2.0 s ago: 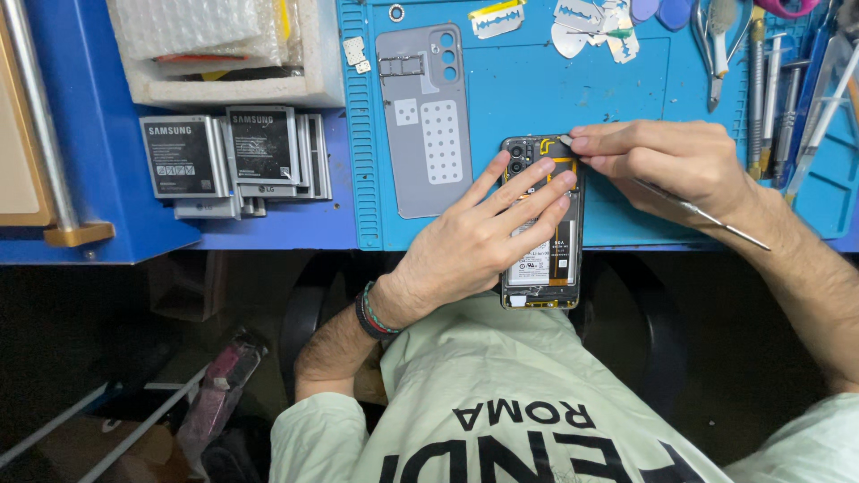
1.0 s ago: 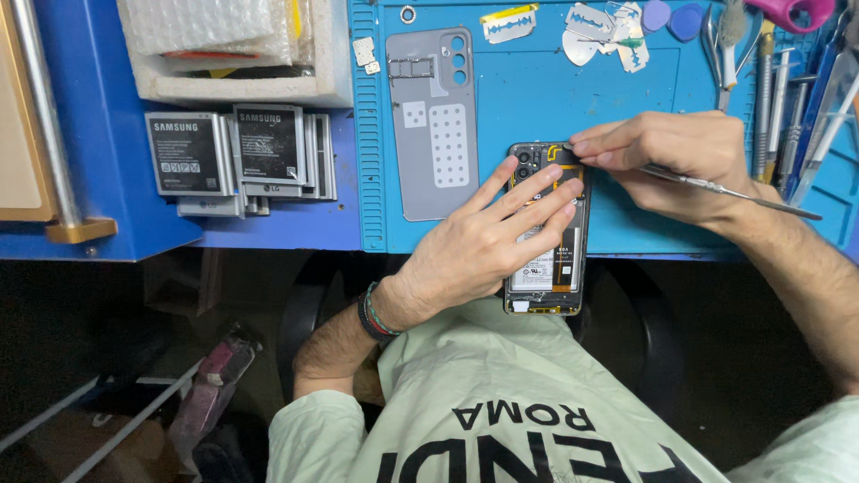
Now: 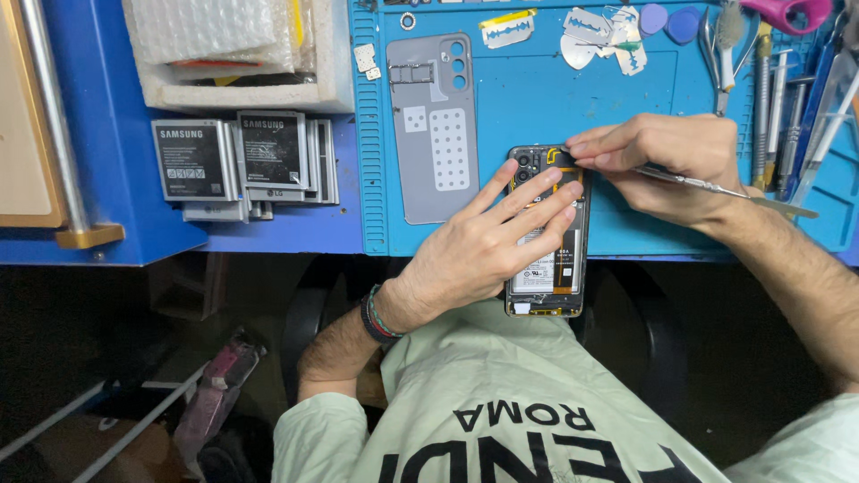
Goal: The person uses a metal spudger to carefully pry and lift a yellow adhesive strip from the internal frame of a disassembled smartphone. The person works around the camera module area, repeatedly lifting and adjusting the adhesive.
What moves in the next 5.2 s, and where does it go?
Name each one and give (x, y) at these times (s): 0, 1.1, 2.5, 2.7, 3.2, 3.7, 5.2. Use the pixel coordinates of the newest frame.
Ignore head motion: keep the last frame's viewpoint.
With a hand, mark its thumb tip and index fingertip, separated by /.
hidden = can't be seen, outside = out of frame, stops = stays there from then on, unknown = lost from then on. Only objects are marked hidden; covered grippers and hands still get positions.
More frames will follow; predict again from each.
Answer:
metal spudger: (693, 182) (689, 189) (688, 190) (698, 186) (694, 185) (685, 188) (654, 131)
right hand: (590, 156)/(601, 176) (594, 163)/(605, 180) (585, 158)/(592, 173) (594, 160)/(612, 175) (591, 157)/(600, 172) (582, 165)/(593, 172) (632, 91)/(594, 98)

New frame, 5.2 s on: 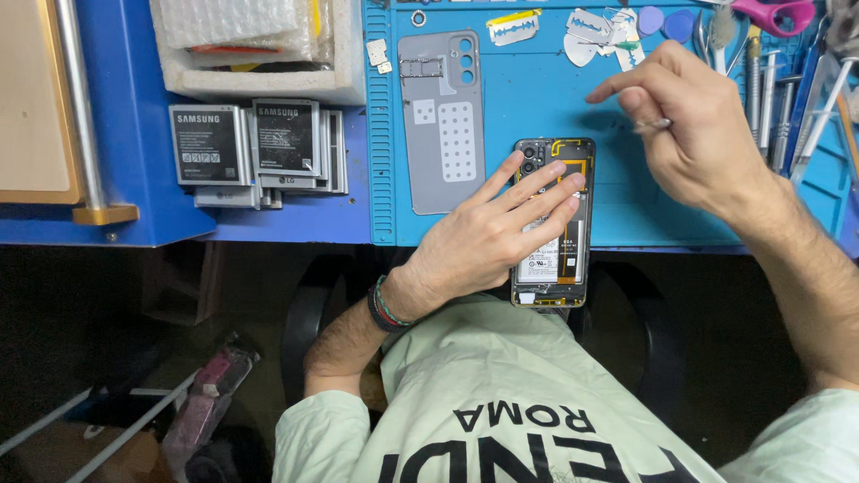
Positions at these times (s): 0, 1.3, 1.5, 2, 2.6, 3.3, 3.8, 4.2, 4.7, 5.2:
metal spudger: (654, 125) (572, 166) (574, 169) (642, 152) (760, 136) (780, 162) (735, 203) (664, 220) (670, 216) (671, 209)
left hand: (514, 227)/(571, 204) (514, 231)/(572, 207) (513, 233)/(571, 207) (516, 224)/(573, 204) (537, 238)/(581, 217) (548, 263)/(559, 278) (575, 328)/(586, 195) (584, 265)/(584, 183) (571, 237)/(588, 183) (571, 231)/(588, 181)
right hand: (633, 86)/(596, 94) (575, 129)/(577, 127) (577, 130)/(578, 131) (639, 118)/(641, 125) (733, 129)/(731, 125) (735, 141)/(714, 138) (657, 160)/(664, 158) (606, 178)/(610, 174) (605, 172)/(609, 175) (596, 162)/(596, 169)

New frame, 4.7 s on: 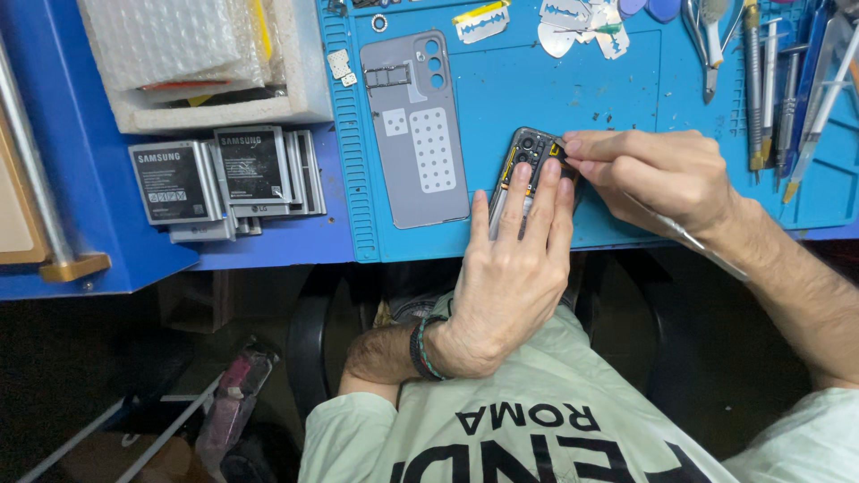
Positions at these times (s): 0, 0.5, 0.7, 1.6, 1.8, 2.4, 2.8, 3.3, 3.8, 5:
metal spudger: (656, 215) (657, 206) (642, 206) (642, 203) (661, 204) (702, 208) (660, 205) (667, 200) (664, 197) (556, 172)
right hand: (584, 172)/(589, 173) (574, 161)/(575, 168) (564, 155)/(585, 171) (573, 158)/(570, 166) (581, 164)/(586, 173) (597, 154)/(619, 174) (590, 172)/(596, 178) (582, 159)/(580, 169) (582, 162)/(578, 162) (580, 121)/(578, 140)

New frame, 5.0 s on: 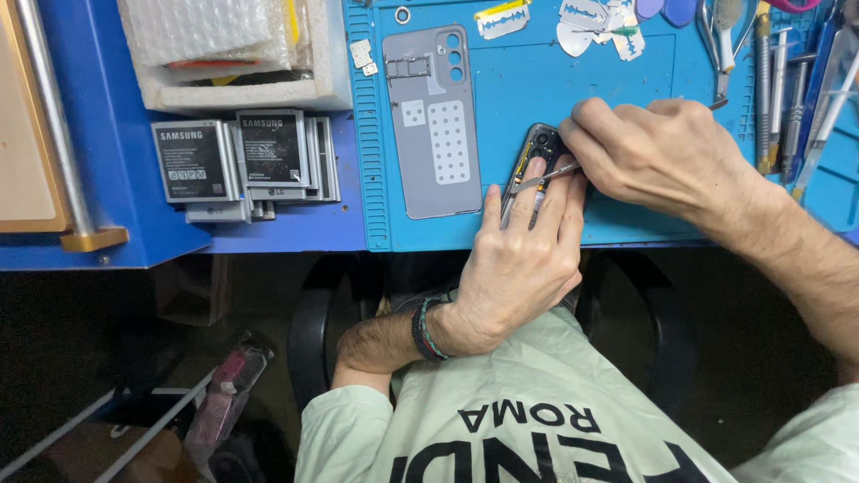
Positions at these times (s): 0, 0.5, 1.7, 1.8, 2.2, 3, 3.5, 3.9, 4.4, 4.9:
metal spudger: (570, 168) (596, 166) (637, 67) (633, 66) (623, 61) (680, 32) (643, 58) (637, 61) (646, 64) (639, 54)
small adhesive strip scrap: hidden hidden (589, 101) (585, 98) (578, 84) (560, 77) (573, 80) (581, 89) (581, 83) (579, 95)
left hand: (560, 243)/(578, 174) (562, 224)/(581, 181) (572, 192)/(576, 135) (565, 161)/(563, 125) (580, 86)/(564, 101) (551, 72)/(551, 86) (565, 78)/(563, 90) (576, 85)/(573, 98) (574, 85)/(568, 97) (572, 95)/(566, 110)
right hand: (597, 119)/(594, 138) (590, 137)/(593, 124) (598, 90)/(597, 101) (594, 88)/(593, 99) (583, 85)/(585, 93) (627, 49)/(629, 60) (597, 85)/(630, 105) (572, 99)/(581, 89) (583, 84)/(589, 87) (586, 95)/(586, 96)

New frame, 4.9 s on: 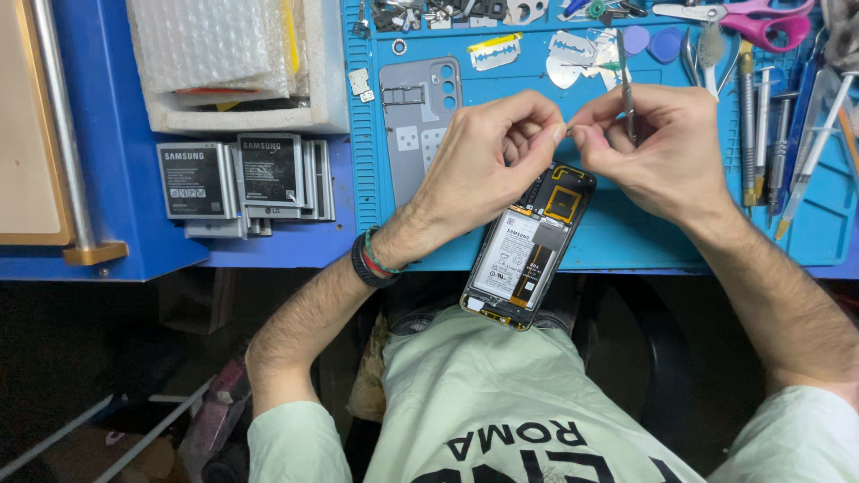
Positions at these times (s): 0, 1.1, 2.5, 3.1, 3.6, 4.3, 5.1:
metal spudger: (627, 93) (624, 87) (638, 100) (627, 104) (640, 98) (642, 85) (740, 198)
left hand: (560, 132)/(553, 145) (553, 129)/(553, 144) (551, 119)/(548, 136) (562, 126)/(558, 139) (558, 116)/(556, 135) (544, 102)/(532, 118) (547, 234)/(541, 196)
right hand: (577, 128)/(576, 130) (567, 139)/(569, 109) (575, 126)/(578, 111) (575, 121)/(587, 127) (583, 115)/(592, 122) (593, 95)/(584, 86) (664, 174)/(671, 174)

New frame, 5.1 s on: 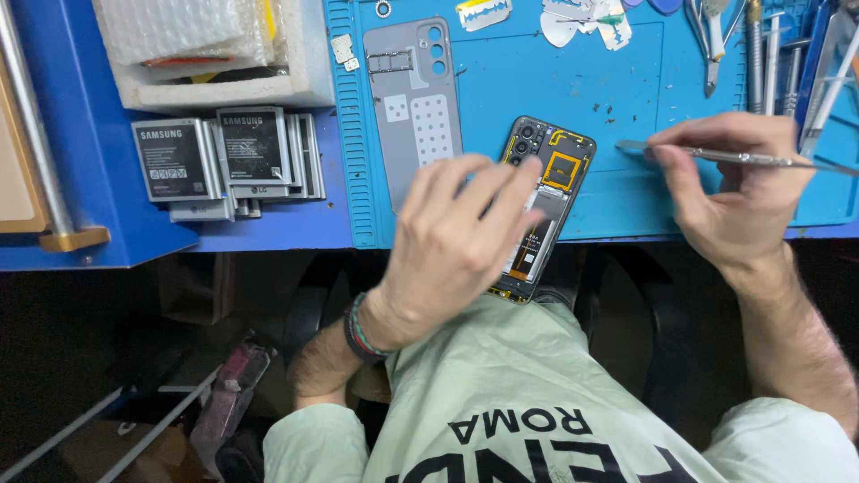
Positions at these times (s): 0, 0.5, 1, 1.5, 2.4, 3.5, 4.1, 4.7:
metal spudger: (745, 158) (677, 212) (679, 231) (656, 222) (668, 233) (662, 234) (666, 230) (659, 231)
left hand: (543, 205)/(535, 163) (560, 226)/(588, 183) (556, 237)/(596, 203) (558, 243)/(594, 203) (569, 228)/(594, 205) (567, 233)/(593, 205) (562, 240)/(593, 204) (571, 235)/(593, 205)
right hand: (664, 138)/(672, 137) (601, 171)/(606, 169) (616, 181)/(606, 176) (600, 169)/(595, 161) (599, 177)/(597, 172) (602, 176)/(597, 176) (605, 176)/(597, 178) (595, 172)/(590, 175)

